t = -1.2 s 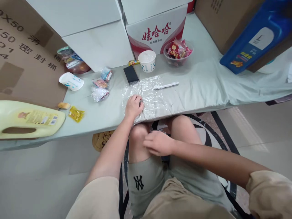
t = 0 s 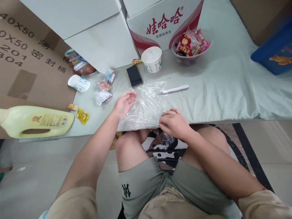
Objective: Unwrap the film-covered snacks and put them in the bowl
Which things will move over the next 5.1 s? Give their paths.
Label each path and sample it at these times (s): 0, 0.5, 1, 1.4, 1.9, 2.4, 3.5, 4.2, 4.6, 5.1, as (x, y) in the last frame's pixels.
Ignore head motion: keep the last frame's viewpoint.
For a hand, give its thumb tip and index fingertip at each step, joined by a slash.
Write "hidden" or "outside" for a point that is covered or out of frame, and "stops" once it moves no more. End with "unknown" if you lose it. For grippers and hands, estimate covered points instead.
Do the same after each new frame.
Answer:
clear plastic film sheet: (147, 103) (148, 103) (149, 101) (150, 99) (147, 101) (141, 102) (146, 102) (146, 103) (149, 103) (149, 101)
left hand: (129, 95)/(131, 95) (137, 124)/(140, 121) (132, 104)/(130, 102) (136, 114)/(134, 110) (126, 102)/(126, 104) (122, 97)/(121, 101) (127, 100)/(127, 103) (131, 101)/(130, 103) (130, 99)/(129, 103) (130, 107)/(123, 99)
right hand: (160, 122)/(161, 125) (165, 111)/(165, 113) (166, 114)/(168, 111) (172, 92)/(175, 91) (165, 102)/(168, 99) (155, 121)/(157, 105) (161, 107)/(162, 107) (160, 112)/(155, 105) (166, 105)/(167, 95) (169, 100)/(173, 102)

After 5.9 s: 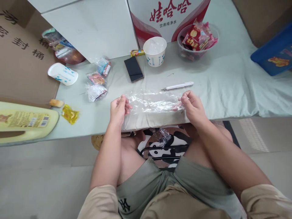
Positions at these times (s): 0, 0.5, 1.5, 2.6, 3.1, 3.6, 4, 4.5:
clear plastic film sheet: (153, 102) (149, 106) (153, 103) (152, 115) (149, 109) (155, 95) (152, 109) (152, 110)
left hand: (126, 91)/(127, 102) (122, 89)/(124, 101) (133, 99)/(125, 88) (136, 106)/(135, 95) (124, 94)/(124, 89) (147, 98)/(144, 94) (141, 100)/(138, 101) (145, 103)/(138, 100)
right hand: (179, 97)/(182, 100) (168, 123)/(164, 96) (179, 106)/(175, 91) (170, 121)/(167, 105) (156, 102)/(156, 103) (162, 97)/(158, 91) (167, 106)/(161, 109) (159, 106)/(162, 89)

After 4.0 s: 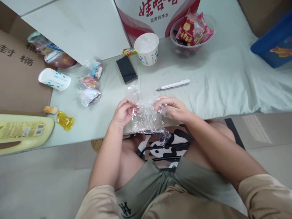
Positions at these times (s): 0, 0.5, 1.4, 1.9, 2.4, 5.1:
clear plastic film sheet: (147, 113) (147, 113) (149, 104) (150, 100) (152, 96) hidden
left hand: (135, 103)/(132, 104) (139, 106)/(132, 103) (138, 102)/(134, 100) (142, 107)/(135, 96) (157, 101)/(151, 91) (135, 72)/(125, 71)
right hand: (162, 109)/(156, 112) (154, 108)/(156, 89) (158, 99)/(155, 97) (159, 101)/(161, 90) (156, 102)/(158, 105) (146, 106)/(144, 109)

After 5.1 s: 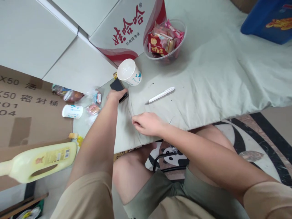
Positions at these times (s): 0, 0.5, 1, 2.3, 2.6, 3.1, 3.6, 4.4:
blue and red snack packets: (94, 110) (94, 110) (95, 110) (135, 115) (141, 108) (136, 117) (135, 120) (132, 112)
clear plastic film wrapper: hidden hidden (94, 110) (136, 114) (142, 109) (137, 118) (135, 119) (132, 113)
white utility knife: (161, 96) (161, 96) (161, 96) (161, 96) (161, 96) (161, 96) (161, 96) (136, 106)
left hand: (127, 90)/(120, 91) (120, 89)/(112, 94) (100, 109)/(94, 112) (131, 118)/(136, 115) (132, 113)/(138, 109) (137, 126)/(136, 113) (137, 125)/(136, 113) (130, 112)/(127, 112)
right hand: (136, 124)/(136, 127) (140, 124)/(140, 126) (139, 126)/(139, 128) (136, 117)/(132, 99) (142, 110)/(141, 90) (140, 116)/(142, 112) (138, 120)/(137, 113) (144, 108)/(145, 110)

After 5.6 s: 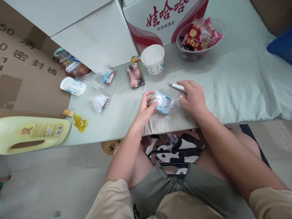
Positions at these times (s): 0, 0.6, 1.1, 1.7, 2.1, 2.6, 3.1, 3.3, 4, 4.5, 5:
blue and red snack packets: (162, 103) (158, 100) (165, 99) (159, 105) (156, 106) (156, 112) (155, 118) (155, 118) (188, 90) (168, 100) (160, 112)
clear plastic film wrapper: (163, 102) (167, 98) (174, 98) (174, 105) (160, 104) (160, 105) (154, 108) (154, 106) (158, 108) (161, 112) (164, 115)
left hand: (159, 101)/(154, 94) (149, 98)/(146, 98) (151, 102)/(147, 96) unknown
right hand: (179, 95)/(174, 85) (179, 96)/(178, 95) (189, 89)/(188, 82) (198, 86)/(192, 84) (166, 108)/(161, 102) (159, 124)/(158, 124) (159, 118)/(156, 108) (159, 118)/(157, 112) (186, 95)/(188, 83) (168, 100)/(167, 91) (190, 68)/(190, 60)

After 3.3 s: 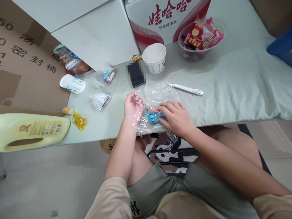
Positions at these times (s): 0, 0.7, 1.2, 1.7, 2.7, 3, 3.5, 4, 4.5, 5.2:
blue and red snack packets: (156, 117) (190, 89) (169, 98) (160, 111) stops
clear plastic film wrapper: (154, 105) (158, 107) (161, 111) (164, 114) stops
clear bowl of red snacks: (202, 37) (202, 37) (202, 37) (202, 37) (241, 5) outside hidden hidden hidden hidden
left hand: (136, 92)/(134, 97) (134, 91)/(132, 94) (142, 93)/(141, 93) (138, 94)/(134, 89) (148, 91)/(147, 88) (147, 91)/(145, 88) (137, 99)/(134, 92) (126, 102)/(128, 100) (115, 96)/(114, 95) (122, 100)/(121, 102)
right hand: (160, 117)/(157, 111) (188, 93)/(189, 81) (170, 99)/(168, 89) (191, 67)/(192, 59) (227, 35)/(233, 30) (205, 43)/(209, 30) (160, 89)/(154, 85) (110, 100)/(103, 102) (94, 85)/(91, 86) (72, 73)/(76, 72)

